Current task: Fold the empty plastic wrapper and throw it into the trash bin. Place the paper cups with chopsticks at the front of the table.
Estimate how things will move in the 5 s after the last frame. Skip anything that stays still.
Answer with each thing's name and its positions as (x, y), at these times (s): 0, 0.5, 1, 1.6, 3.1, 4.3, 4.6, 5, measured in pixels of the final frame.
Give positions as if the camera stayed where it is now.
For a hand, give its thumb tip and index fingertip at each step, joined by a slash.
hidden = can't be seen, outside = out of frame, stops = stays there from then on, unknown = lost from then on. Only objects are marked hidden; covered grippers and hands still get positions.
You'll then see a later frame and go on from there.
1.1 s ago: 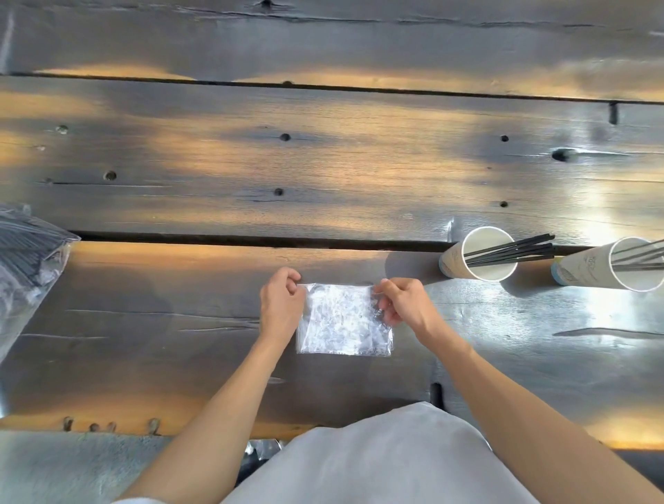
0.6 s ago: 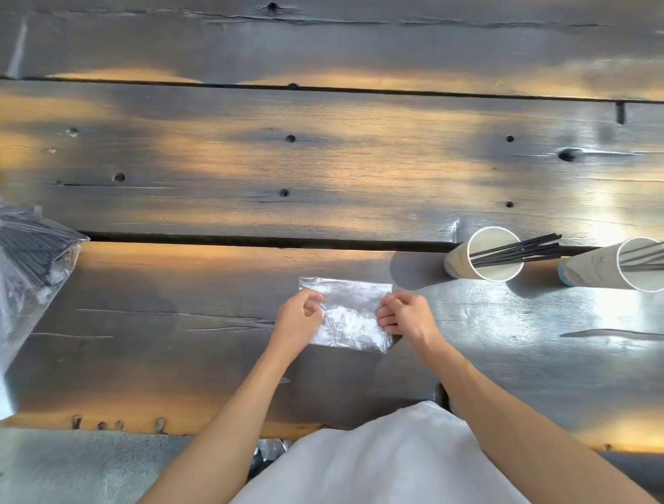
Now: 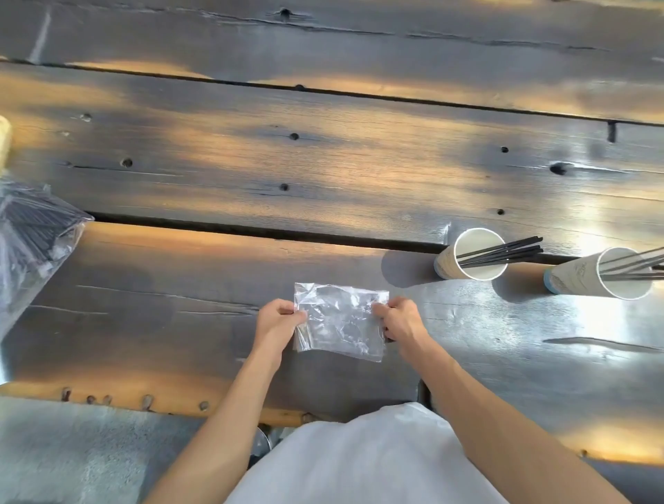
clear plastic wrapper: (339, 321) (340, 354) (252, 436) (228, 485) outside hidden hidden hidden
left hand: (304, 313)/(297, 312) (310, 366)/(313, 362) (250, 495)/(256, 496) outside (79, 502)/outside (617, 301)/(588, 212) (546, 301)/(479, 237) (504, 299)/(446, 257)
right hand: (375, 308)/(382, 314) (371, 322)/(379, 334) (289, 406)/(291, 420) (241, 461)/(240, 467) (121, 460)/(114, 459) outside (652, 302)/outside (595, 319)/(622, 305)

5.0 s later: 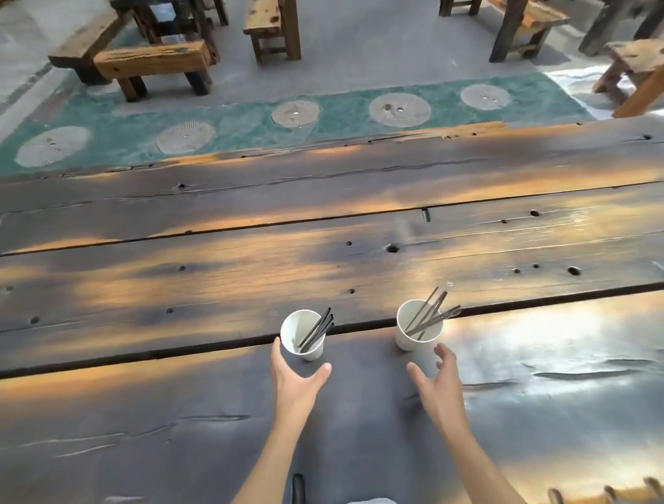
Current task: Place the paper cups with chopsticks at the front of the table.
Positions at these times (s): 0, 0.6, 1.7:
paper cup with black chopsticks: (304, 336) (301, 326) (292, 191)
paper cup with wrapped gray chopsticks: (418, 325) (418, 313) (363, 170)
left hand: (328, 366)/(280, 339) (326, 333)/(293, 317) (308, 195)/(285, 186)
right hand: (411, 366)/(436, 347) (397, 340)/(420, 317) (354, 193)/(371, 175)

